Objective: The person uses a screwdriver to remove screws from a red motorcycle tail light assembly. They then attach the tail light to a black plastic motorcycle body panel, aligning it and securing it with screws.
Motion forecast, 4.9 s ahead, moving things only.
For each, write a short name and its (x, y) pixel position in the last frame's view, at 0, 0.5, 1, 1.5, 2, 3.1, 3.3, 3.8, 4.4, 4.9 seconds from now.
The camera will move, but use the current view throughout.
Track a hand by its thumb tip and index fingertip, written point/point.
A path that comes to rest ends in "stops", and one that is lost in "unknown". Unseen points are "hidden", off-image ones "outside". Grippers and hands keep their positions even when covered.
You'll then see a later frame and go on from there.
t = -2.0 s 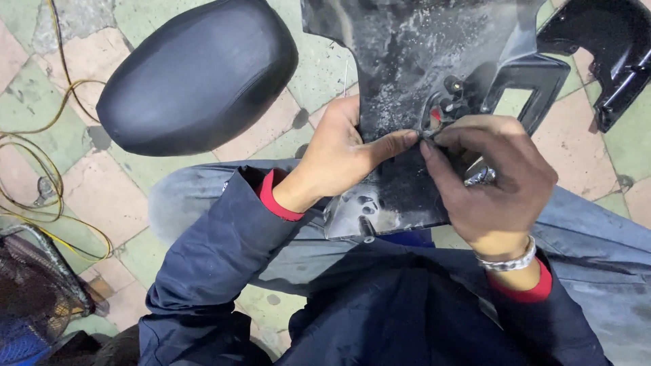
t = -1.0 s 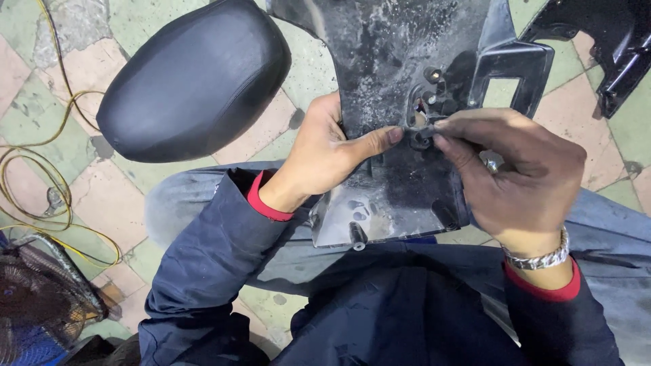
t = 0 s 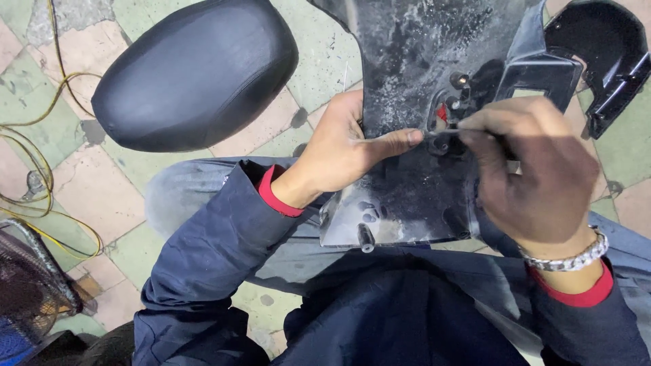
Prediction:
black plastic motorcycle body panel: (427, 79) (391, 56) (426, 73) (430, 72) (441, 70) (417, 92) (429, 83) (438, 83) (445, 89) (449, 90)
small flat grey piece: (448, 131) (532, 102) (523, 109) (540, 118) (485, 131) (431, 129) (428, 115) (440, 115) hidden hidden
left hand: (414, 140)/(410, 122) (382, 110)/(378, 105) (342, 90)/(347, 72) (400, 119)/(409, 107) (408, 127)/(409, 121) (419, 134)/(416, 96) (420, 123)/(375, 53) (428, 125)/(430, 108) (415, 130)/(435, 109) (421, 126)/(432, 106)
right hand: (469, 127)/(475, 125) (537, 113)/(528, 99) (524, 116)/(527, 98) (551, 115)/(563, 121) (475, 141)/(510, 124) (475, 154)/(474, 131) (463, 169)/(474, 129) (463, 181)/(483, 130) (455, 183)/(476, 149) (452, 195)/(474, 158)

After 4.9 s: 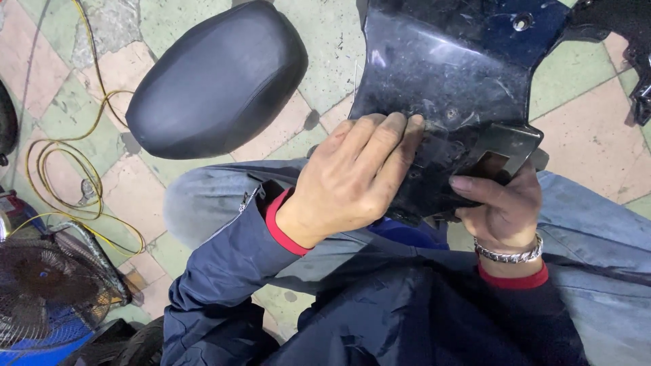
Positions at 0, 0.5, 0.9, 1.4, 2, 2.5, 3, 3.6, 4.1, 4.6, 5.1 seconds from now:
black plastic motorcycle body panel: (448, 89) (446, 91) (445, 94) (449, 94) (458, 90) (458, 89) (457, 89) (458, 91) (463, 92) stops
left hand: (409, 134)/(415, 114) (418, 135)/(417, 130) (417, 137)/(419, 127) (419, 149)/(428, 129) (399, 152)/(404, 129) (398, 148)/(415, 130) (398, 143)/(405, 123) (403, 145)/(406, 115) (398, 147)/(408, 129) (407, 149)/(413, 137) (399, 146)/(412, 130)
right hand: (455, 197)/(477, 159) (461, 195)/(491, 145) (464, 194)/(488, 158) (462, 200)/(491, 149) (464, 189)/(500, 147) (451, 197)/(473, 172) (462, 196)/(496, 145) (460, 196)/(501, 142) (449, 197)/(493, 145) (436, 191)/(472, 147) (445, 195)/(484, 154)

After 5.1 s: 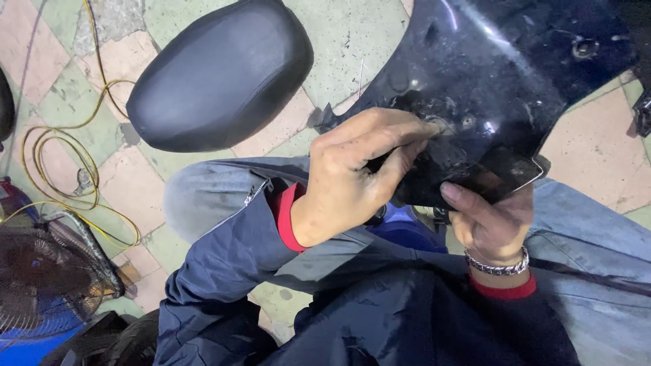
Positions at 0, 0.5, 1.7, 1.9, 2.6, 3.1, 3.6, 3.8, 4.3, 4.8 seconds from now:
black plastic motorcycle body panel: (480, 94) (474, 91) (471, 91) (463, 91) (467, 89) (461, 87) (511, 70) (516, 94) (531, 101) (554, 56)
small flat grey piece: (435, 128) (436, 130) hidden hidden hidden hidden (392, 94) hidden hidden hidden
left hand: (413, 146)/(429, 129) (414, 141)/(430, 124) (412, 145)/(440, 129) (419, 145)/(437, 130) (427, 140)/(430, 126) (427, 135)/(443, 118) (385, 105)/(387, 70) (314, 59)/(306, 34) (356, 98)/(352, 81) (394, 110)/(392, 94)
right hand: (454, 197)/(498, 157) (459, 200)/(499, 153) (461, 195)/(487, 175) (461, 194)/(489, 168) (466, 195)/(494, 163) (459, 197)/(476, 172) (472, 175)/(484, 150) (465, 205)/(468, 170) (485, 182)/(487, 180) (532, 182)/(540, 201)

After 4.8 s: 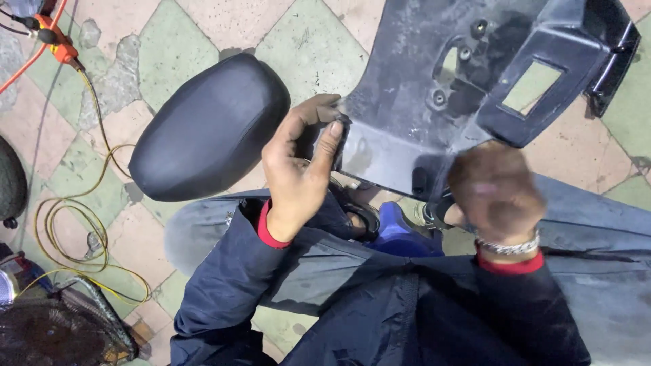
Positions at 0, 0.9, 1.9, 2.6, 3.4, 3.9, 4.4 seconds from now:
black plastic motorcycle body panel: (458, 66) (426, 110) (420, 111) (417, 123) (417, 170) stops
small flat grey piece: hidden (376, 159) (375, 140) (397, 147) hidden hidden hidden
left hand: (341, 131)/(336, 118) (370, 162)/(379, 157) (362, 144)/(381, 132) (384, 156)/(389, 141) (404, 158)/(424, 147) (402, 162)/(403, 165) (395, 160)/(394, 165)
right hand: (482, 174)/(494, 190) (451, 190)/(462, 160) (448, 194)/(459, 165) (463, 189)/(465, 156) (443, 194)/(441, 172) (447, 195)/(446, 180) (447, 195)/(447, 173)

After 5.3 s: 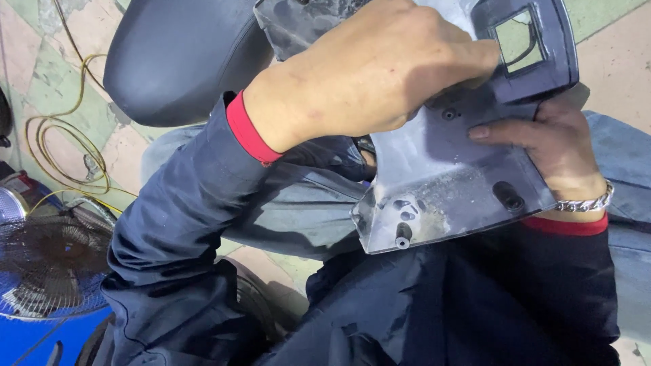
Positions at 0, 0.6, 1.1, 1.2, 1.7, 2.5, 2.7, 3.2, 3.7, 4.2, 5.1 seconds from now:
black plastic motorcycle body panel: (450, 104) (452, 104) (463, 93) (463, 99) (462, 97) (458, 104) (457, 104) (459, 93) (395, 111) (548, 39) outside
left hand: (456, 82)/(463, 73) (472, 84)/(469, 72) (460, 77)/(485, 39) (456, 82)/(480, 42) (458, 76)/(482, 53) (455, 90)/(474, 61) (450, 89)/(474, 57) (473, 74)/(500, 24) (388, 159)/(386, 130) (435, 202)/(435, 172) (263, 37)/outside
right hand: (485, 137)/(488, 110) (487, 140)/(487, 95) (489, 138)/(497, 110) (489, 141)/(503, 95) (489, 138)/(502, 83) (488, 140)/(492, 112) (485, 139)/(494, 105) (480, 130)/(496, 90) (515, 103)/(584, 73) (506, 136)/(561, 108) (564, 61)/(563, 8)

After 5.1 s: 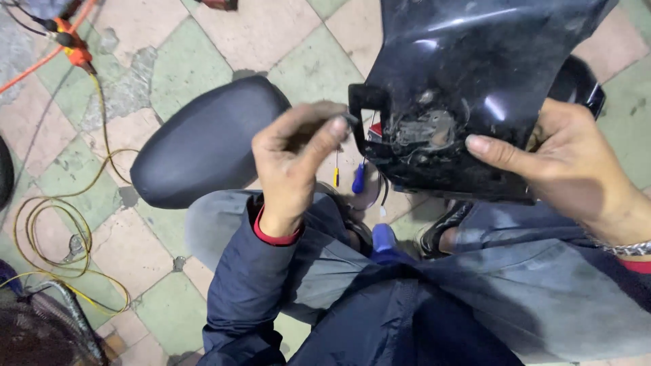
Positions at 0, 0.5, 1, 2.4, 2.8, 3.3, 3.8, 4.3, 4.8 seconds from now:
black plastic motorcycle body panel: (468, 91) (465, 102) (464, 108) (446, 120) (449, 121) (456, 117) (461, 111) (468, 112) (478, 112)
small flat grey piece: (350, 120) (406, 138) (410, 137) (426, 153) (429, 155) (414, 151) (398, 147) (395, 139) (391, 131)
left hand: (345, 130)/(343, 111) (400, 150)/(400, 136) (399, 148)/(399, 132) (421, 160)/(426, 148) (418, 163)/(426, 151) (422, 166)/(426, 133) (392, 153)/(382, 118) (421, 163)/(413, 131) (392, 144)/(382, 131)
right hand: (478, 152)/(473, 131) (482, 151)/(479, 137) (481, 147)/(475, 127) (466, 164)/(459, 141) (463, 170)/(464, 151) (447, 174)/(449, 134) (455, 179)/(450, 136) (449, 169)/(450, 134) (465, 155)/(459, 126)

